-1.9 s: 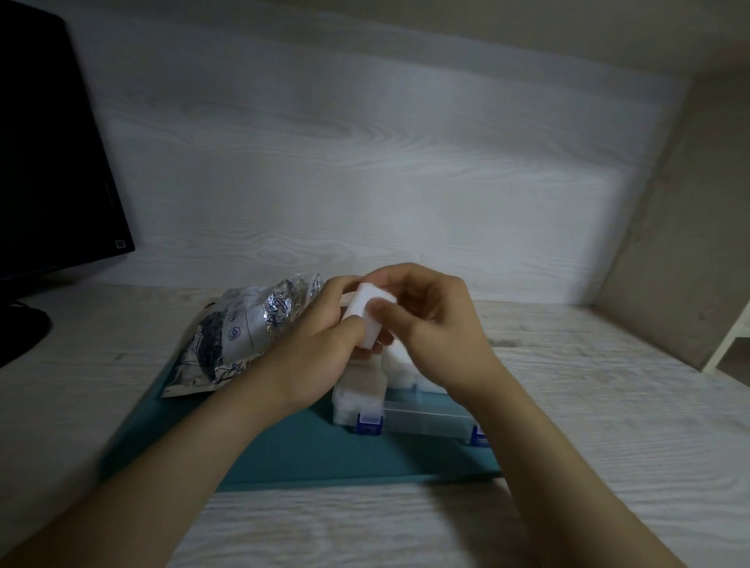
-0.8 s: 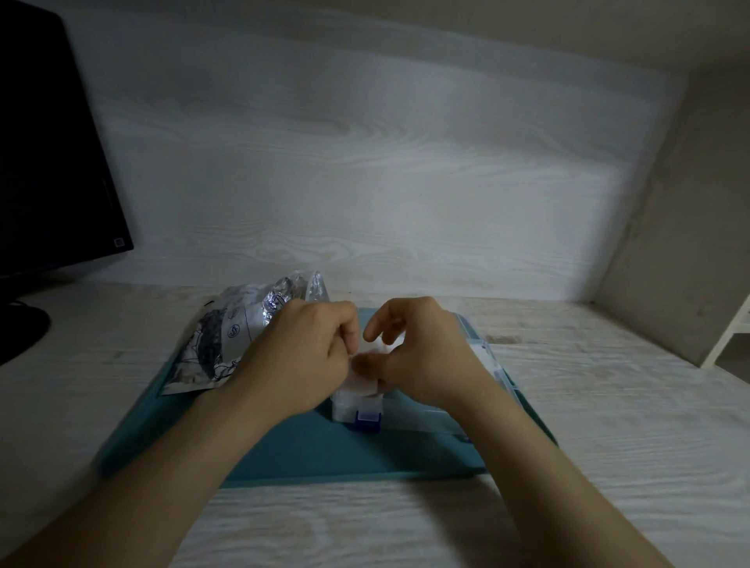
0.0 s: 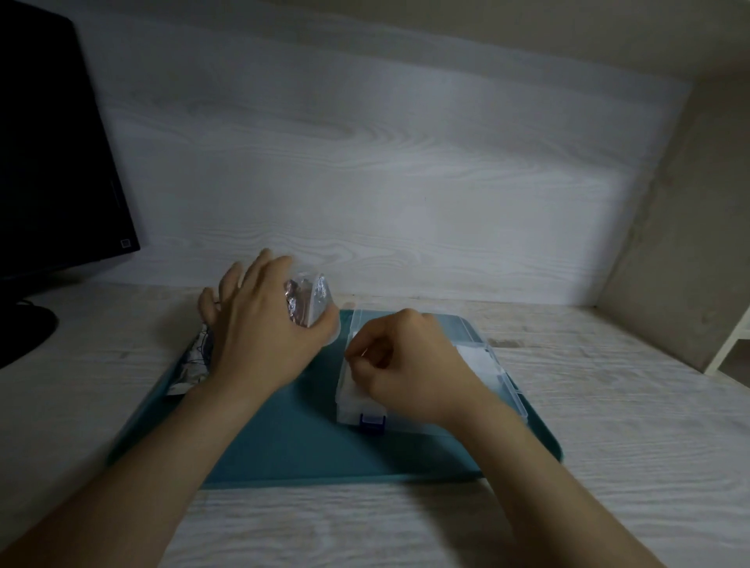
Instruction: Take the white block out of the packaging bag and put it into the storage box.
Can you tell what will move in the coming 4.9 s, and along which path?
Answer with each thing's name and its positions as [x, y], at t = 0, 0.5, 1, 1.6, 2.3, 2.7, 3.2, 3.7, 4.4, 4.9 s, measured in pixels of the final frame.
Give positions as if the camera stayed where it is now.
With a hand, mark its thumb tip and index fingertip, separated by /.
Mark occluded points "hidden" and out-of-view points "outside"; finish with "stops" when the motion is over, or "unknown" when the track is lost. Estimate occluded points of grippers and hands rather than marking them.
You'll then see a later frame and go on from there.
silver foil packaging bag: [205, 345] [263, 326] [266, 338] [265, 307] [273, 315] [227, 333] stops
stack of white square pads: hidden hidden hidden [303, 285] [332, 285] [356, 288] [375, 301] [372, 304] [372, 311] [369, 314]
left hand: [331, 315]/[292, 271] [257, 298]/[262, 312] [244, 295]/[254, 309] [314, 311]/[271, 273] [290, 320]/[269, 278] [302, 273]/[310, 252] [343, 290]/[357, 282] [349, 293]/[356, 284] [353, 298]/[352, 289] [356, 301]/[357, 292]
right hand: [362, 362]/[348, 364] [329, 312]/[321, 297] [274, 304]/[272, 306] [319, 276]/[320, 275] [343, 280]/[340, 274] [365, 282]/[370, 272] [385, 295]/[398, 277] [372, 305]/[383, 274] [371, 309]/[399, 292] [379, 299]/[397, 307]

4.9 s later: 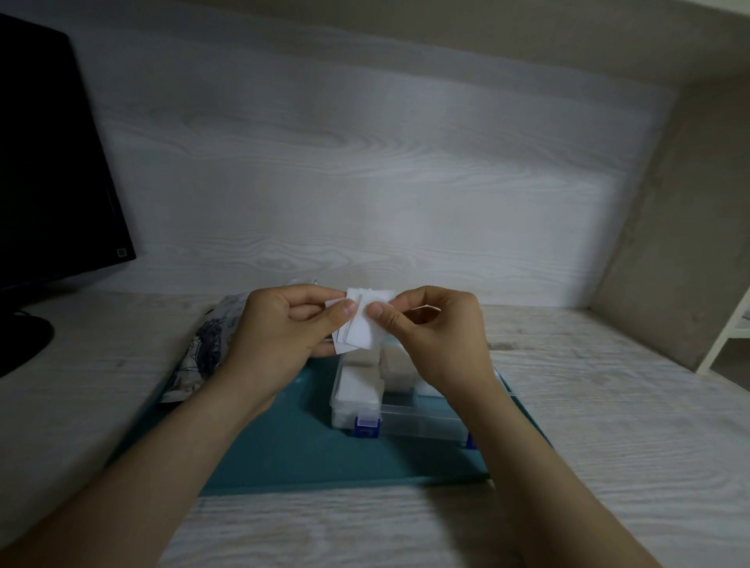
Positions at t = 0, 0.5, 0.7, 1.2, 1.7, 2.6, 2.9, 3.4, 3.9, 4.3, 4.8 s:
stack of white square pads: [362, 320] [364, 322] [363, 325] [358, 327] [356, 330] [360, 334] [359, 336] [360, 339] [356, 348] [368, 351] [361, 317]
left hand: [349, 307]/[350, 298] [354, 315]/[351, 304] [355, 316]/[351, 304] [345, 307]/[349, 299] [345, 308]/[350, 304] [346, 310]/[357, 311] [346, 311]/[357, 312] [347, 311]/[360, 312] [345, 311]/[363, 312] [358, 336]/[381, 324] [341, 310]/[351, 293]
right hand: [372, 305]/[390, 312] [376, 301]/[391, 314] [376, 303]/[392, 307] [372, 313]/[377, 299] [371, 316]/[369, 300] [373, 313]/[373, 297] [368, 318]/[366, 294] [368, 317]/[370, 307] [361, 328]/[361, 317] [368, 321]/[368, 314] [380, 315]/[379, 285]

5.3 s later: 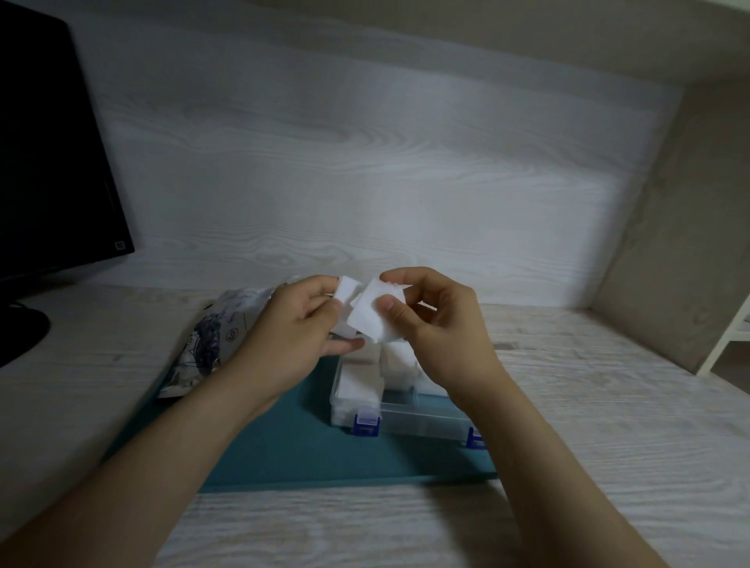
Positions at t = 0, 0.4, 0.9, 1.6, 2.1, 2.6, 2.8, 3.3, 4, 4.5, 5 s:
stack of white square pads: [371, 309] [371, 316] [370, 309] [370, 304] [369, 306] [348, 298] [352, 304] [355, 310] [358, 313] stops
left hand: [337, 302]/[358, 294] [342, 305]/[374, 299] [347, 303]/[366, 292] [338, 299]/[361, 290] [350, 294]/[362, 288] [334, 287]/[342, 294] [338, 294]/[349, 295] [348, 299]/[369, 296] [348, 301]/[369, 301] [345, 297]/[370, 303] [352, 297]/[378, 303]
right hand: [384, 300]/[383, 283] [374, 305]/[386, 299] [384, 300]/[386, 285] [383, 301]/[380, 278] [381, 302]/[377, 269] [401, 298]/[390, 288] [420, 314]/[407, 296] [383, 299]/[384, 304] [378, 305]/[381, 303] [381, 307]/[386, 307] [383, 307]/[387, 316]

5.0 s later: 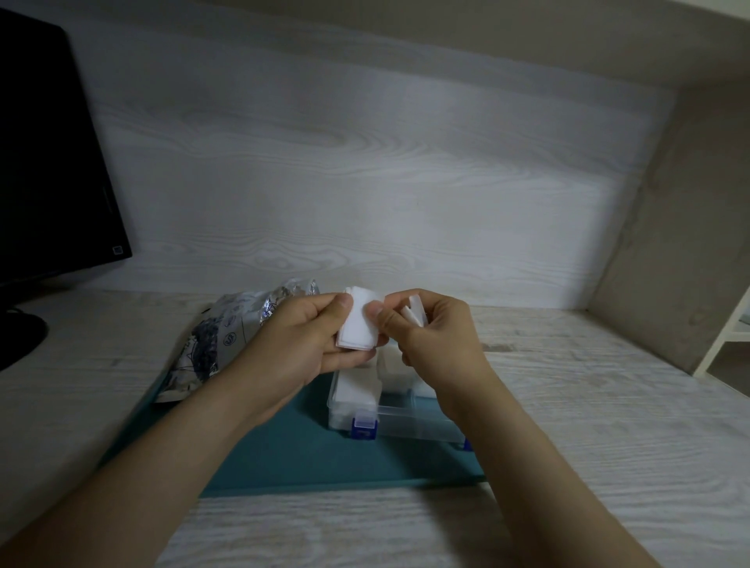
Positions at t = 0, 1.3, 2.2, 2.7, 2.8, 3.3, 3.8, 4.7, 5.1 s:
stack of white square pads: [359, 319] [367, 320] [345, 308] [333, 302] [342, 304] [349, 311] [345, 317] [351, 332] [350, 336]
left hand: [349, 301]/[375, 306] [354, 312]/[381, 308] [316, 285]/[341, 287] [305, 284]/[328, 284] [318, 290]/[341, 292] [337, 292]/[358, 291] [336, 304]/[359, 294] [331, 341]/[376, 307] [340, 344]/[371, 319]
right hand: [380, 310]/[384, 319] [368, 294]/[382, 319] [345, 329]/[364, 322] [390, 300]/[389, 316] [370, 307]/[373, 325] [368, 315]/[378, 326] [371, 308]/[367, 332] [356, 327]/[359, 295] [354, 332]/[364, 284]

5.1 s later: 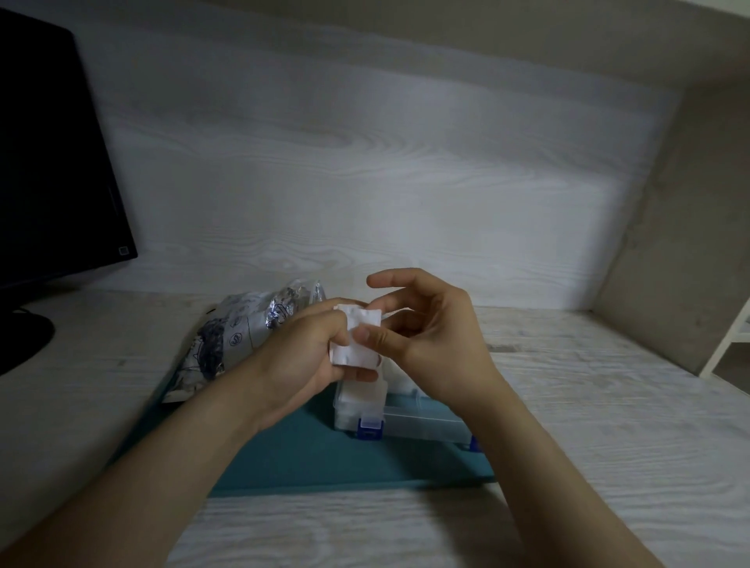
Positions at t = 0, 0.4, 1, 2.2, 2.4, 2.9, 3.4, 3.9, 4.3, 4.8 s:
silver foil packaging bag: [240, 338] [240, 338] [240, 338] [240, 338] [240, 338] [273, 322] [262, 338] [265, 338] stops
stack of white square pads: [356, 336] [363, 335] [416, 288] hidden hidden hidden hidden hidden hidden hidden
stack of white square pads: hidden hidden hidden hidden hidden hidden hidden hidden [297, 322] [284, 330]
left hand: [346, 345]/[376, 319] [361, 357]/[386, 327] [353, 326]/[371, 292] [417, 379]/[418, 361] [359, 315]/[355, 304] [303, 317]/[279, 290] [241, 299]/[244, 288] [244, 299]/[250, 285] [245, 298]/[253, 285] [248, 300]/[258, 280]
right hand: [360, 333]/[370, 285] [361, 338]/[366, 289] [436, 279]/[432, 269] [435, 347]/[444, 372] [430, 348]/[444, 374] [358, 309]/[340, 294] [277, 339]/[295, 333] [289, 346]/[292, 320] [324, 316]/[327, 323] [280, 331]/[276, 333]

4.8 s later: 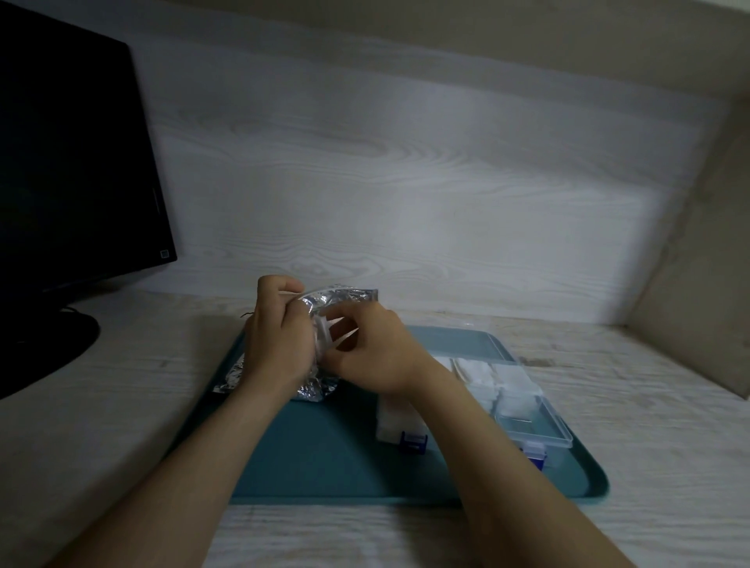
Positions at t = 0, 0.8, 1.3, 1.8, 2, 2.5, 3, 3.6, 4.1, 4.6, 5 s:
silver foil packaging bag: [314, 351] [320, 356] [320, 357] [321, 353] [321, 351] [277, 354] [286, 357] stops
stack of white square pads: [325, 337] [337, 324] [332, 334] [351, 318] [363, 307] [412, 291] [437, 311] [388, 298] [408, 306] [408, 313] [409, 313]
left hand: [290, 307]/[298, 287] [298, 307]/[321, 254] [300, 313]/[327, 267] [301, 305]/[325, 288] [301, 312]/[324, 300] [383, 305]/[380, 309] [427, 322]/[421, 308] [381, 304]/[386, 288] [388, 313]/[397, 296] [388, 326]/[408, 299] [394, 326]/[413, 300]
right hand: [321, 339]/[316, 340] [332, 330]/[349, 347] [323, 343]/[345, 353] [353, 318]/[351, 315] [364, 297]/[359, 291] [405, 282]/[410, 269] [427, 305]/[424, 313] [459, 300]/[447, 288] [438, 300]/[437, 288] [428, 308]/[439, 293] [429, 308]/[441, 290]

